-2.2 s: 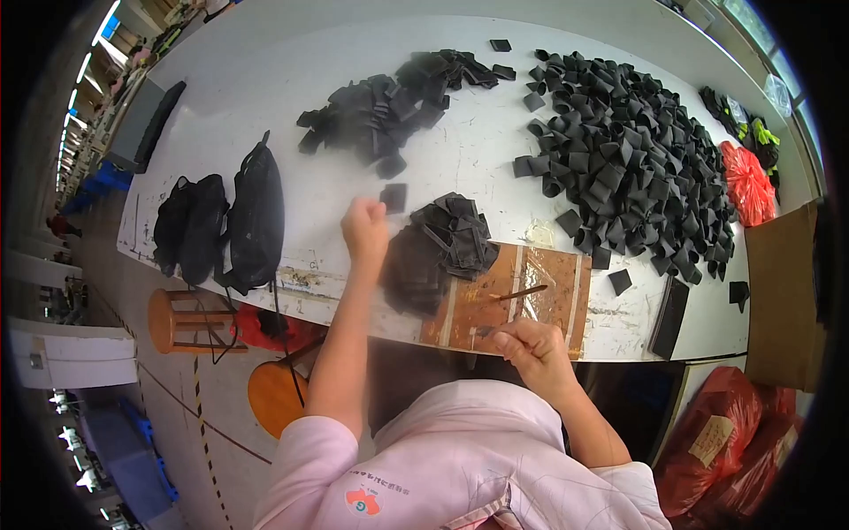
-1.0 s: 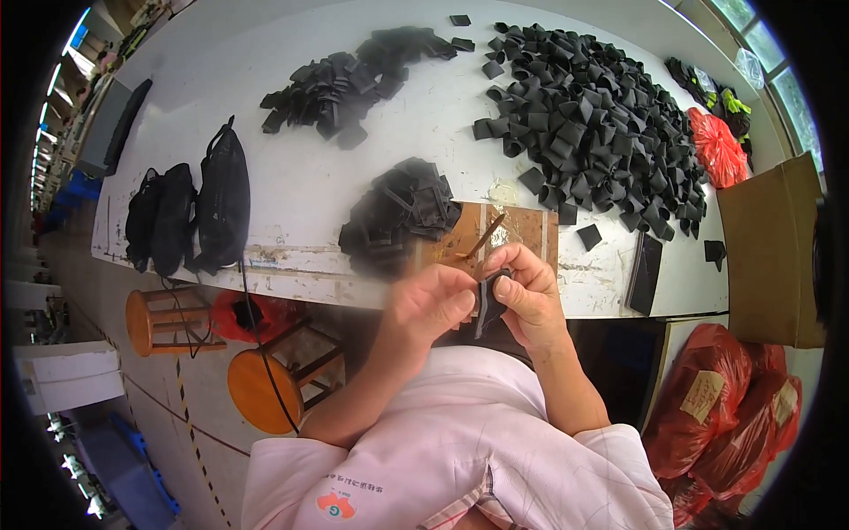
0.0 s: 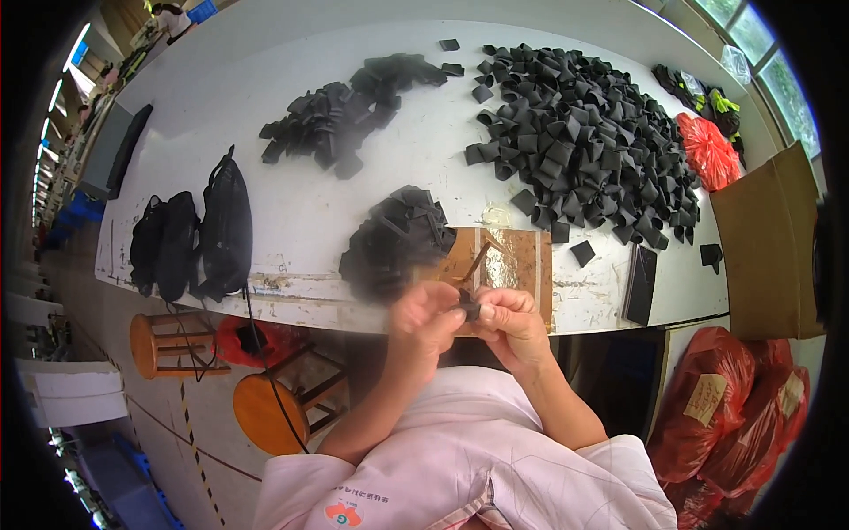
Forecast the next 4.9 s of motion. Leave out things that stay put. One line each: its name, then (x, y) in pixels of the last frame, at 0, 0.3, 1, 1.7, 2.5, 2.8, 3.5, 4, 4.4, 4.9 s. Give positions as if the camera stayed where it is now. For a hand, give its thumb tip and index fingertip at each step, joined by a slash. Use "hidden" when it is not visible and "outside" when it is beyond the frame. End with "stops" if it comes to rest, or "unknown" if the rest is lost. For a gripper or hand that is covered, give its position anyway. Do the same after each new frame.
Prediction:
small black fabric sleeve: (470, 306) (478, 279) (483, 260) (483, 253) (472, 255) (461, 251) (457, 303) (481, 342) (484, 370) hidden
left hand: (463, 314)/(458, 293) (453, 276)/(455, 253) (477, 259)/(480, 243) (474, 260)/(472, 243) (463, 238)/(459, 235) (446, 240)/(444, 230) (438, 293)/(437, 256) (473, 327)/(473, 312) (468, 351)/(466, 351) (432, 222)/(415, 225)
right hand: (484, 306)/(486, 312) (496, 259)/(490, 285) (465, 288)/(492, 244) (488, 267)/(490, 253) (475, 268)/(478, 264) (526, 255)/(514, 252) (480, 318)/(481, 306) (485, 329)/(487, 328) (501, 355)/(499, 361) (550, 261)/(543, 257)

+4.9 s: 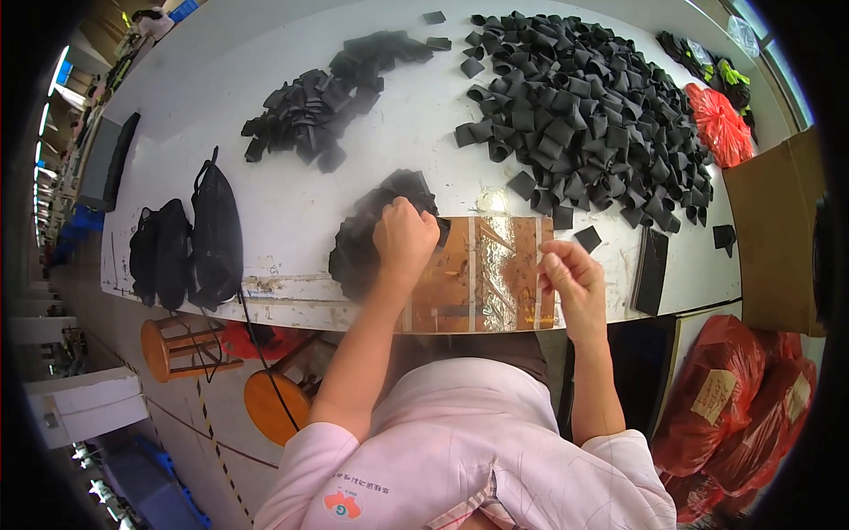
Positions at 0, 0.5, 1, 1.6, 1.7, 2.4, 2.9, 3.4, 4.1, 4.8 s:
small black fabric sleeve: hidden (427, 269) (471, 300) (453, 276) (455, 265) (461, 251) (446, 260) (451, 269) hidden hidden
left hand: (422, 212)/(406, 216) (415, 268)/(419, 269) (454, 300)/(448, 291) (425, 263)/(434, 246) (424, 253)/(439, 242) (444, 253)/(450, 237) (428, 260)/(433, 242) (435, 266)/(440, 256) (438, 237)/(421, 232) (411, 234)/(407, 237)
right hand: (549, 255)/(541, 250) (466, 323)/(472, 315) (483, 302)/(484, 292) (474, 234)/(475, 266) (473, 236)/(476, 267) (465, 265)/(474, 252) (459, 279)/(465, 258) (475, 273)/(473, 257) (530, 253)/(512, 265) (481, 284)/(474, 295)

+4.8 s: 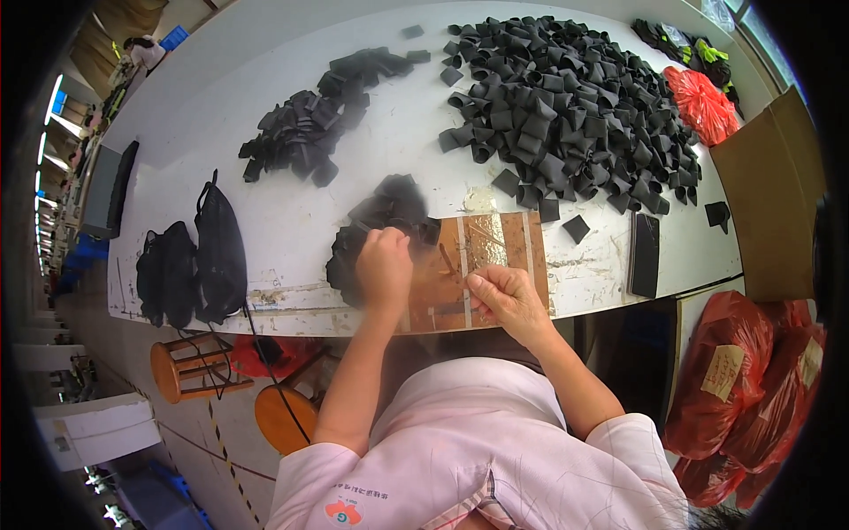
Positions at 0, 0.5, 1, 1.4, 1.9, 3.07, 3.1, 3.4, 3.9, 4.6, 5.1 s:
small black fabric sleeve: hidden (451, 292) (446, 300) (440, 287) (443, 285) (449, 255) (446, 254) (417, 255) (499, 179) hidden hidden
left hand: (403, 238)/(399, 242) (421, 291)/(423, 292) (433, 293)/(436, 300) (434, 293)/(431, 291) (432, 288)/(426, 277) (435, 254)/(431, 236) (427, 253)/(423, 241) (386, 262)/(389, 251) (414, 251)/(415, 243) (412, 235)/(405, 234) (432, 302)/(431, 300)
right hand: (470, 278)/(466, 290) (448, 314)/(459, 302) (450, 326)/(457, 303) (449, 301)/(449, 290) (454, 276)/(455, 274) (443, 268)/(456, 236) (437, 274)/(451, 239) (446, 266)/(454, 247) (503, 194)/(497, 209) (479, 279)/(475, 281) (448, 305)/(445, 293)

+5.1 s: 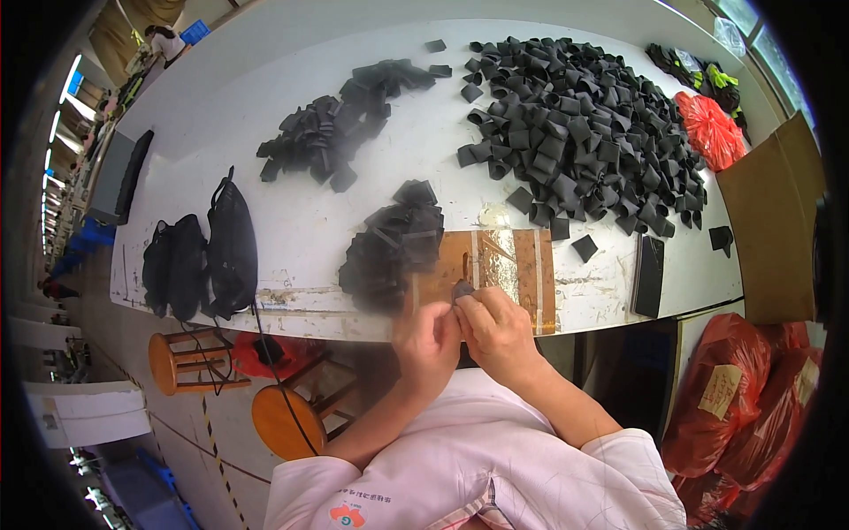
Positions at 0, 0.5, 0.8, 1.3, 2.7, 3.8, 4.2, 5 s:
small black fabric sleeve: (462, 291) (460, 305) (460, 265) (471, 269) (448, 256) hidden hidden hidden
small black fabric sleeve: hidden hidden hidden hidden hidden (440, 298) (458, 330) (456, 302)
left hand: (446, 310)/(445, 309) (447, 298)/(442, 282) (435, 275)/(437, 247) (459, 269)/(456, 239) (434, 267)/(440, 272) (442, 317)/(440, 312) (442, 307)/(447, 307) (444, 303)/(440, 292)
right hand: (462, 315)/(460, 303) (479, 295)/(477, 306) (472, 229)/(476, 263) (461, 288)/(478, 250) (479, 262)/(478, 251) (455, 299)/(451, 300) (467, 308)/(466, 315) (467, 299)/(470, 291)

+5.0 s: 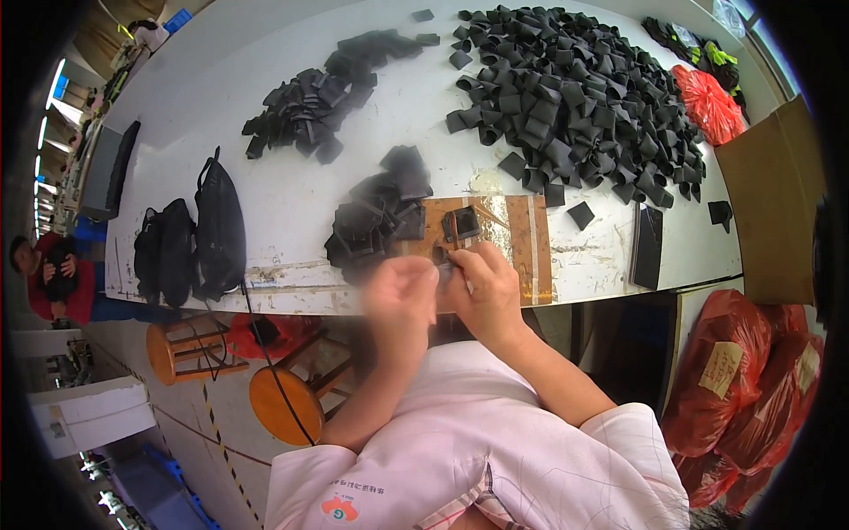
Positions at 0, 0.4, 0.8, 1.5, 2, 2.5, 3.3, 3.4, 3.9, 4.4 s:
small black fabric sleeve: (444, 272) (448, 276) (450, 239) (421, 223) (424, 234) hidden hidden hidden hidden hidden
small black fabric sleeve: (460, 224) (460, 224) (460, 224) (460, 224) (460, 224) (459, 221) (445, 222) (441, 249) (459, 279) (456, 275)
left hand: (432, 273)/(428, 261) (430, 272)/(430, 258) (428, 235)/(440, 218) (377, 220)/(384, 215) (393, 231)/(396, 225) (460, 222)/(448, 196) (435, 213)/(430, 215) (424, 239)/(419, 232) (433, 273)/(435, 271) (456, 290)/(454, 286)
right hand: (456, 268)/(458, 259) (458, 264)/(460, 283) (455, 213)/(460, 243) (451, 235)/(459, 218) (460, 241)/(455, 233) (551, 148)/(528, 154) (471, 280)/(473, 286) (459, 286)/(467, 286) (460, 286)/(464, 280) (456, 298)/(460, 273)

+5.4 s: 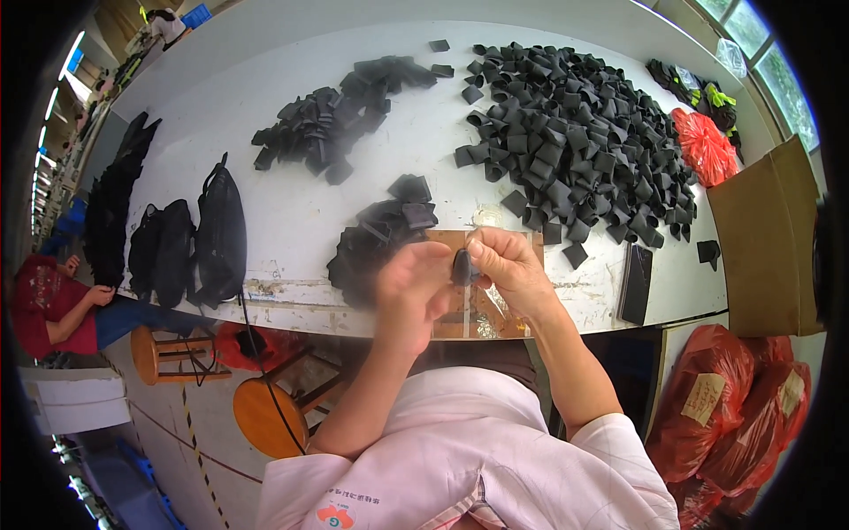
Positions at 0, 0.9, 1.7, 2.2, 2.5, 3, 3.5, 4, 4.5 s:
small black fabric sleeve: (462, 266) (444, 270) hidden hidden hidden hidden hidden hidden hidden
small black fabric sleeve: hidden hidden (424, 163) (432, 278) (443, 280) (452, 291) (456, 295) (458, 305) (454, 260)
left hand: (441, 260)/(445, 247) (415, 269)/(421, 265) (416, 163)/(410, 157) (423, 269)/(423, 261) (429, 274)/(426, 272) (439, 277)/(441, 283) (454, 304)/(452, 301) (448, 308)/(444, 289) (423, 258)/(437, 230)
right hand: (468, 247)/(467, 270) (459, 277)/(471, 272) (512, 284)/(506, 298) (431, 301)/(437, 306) (445, 301)/(460, 315) (467, 311)/(466, 303) (456, 315)/(462, 296) (467, 297)/(468, 299) (467, 223)/(466, 254)

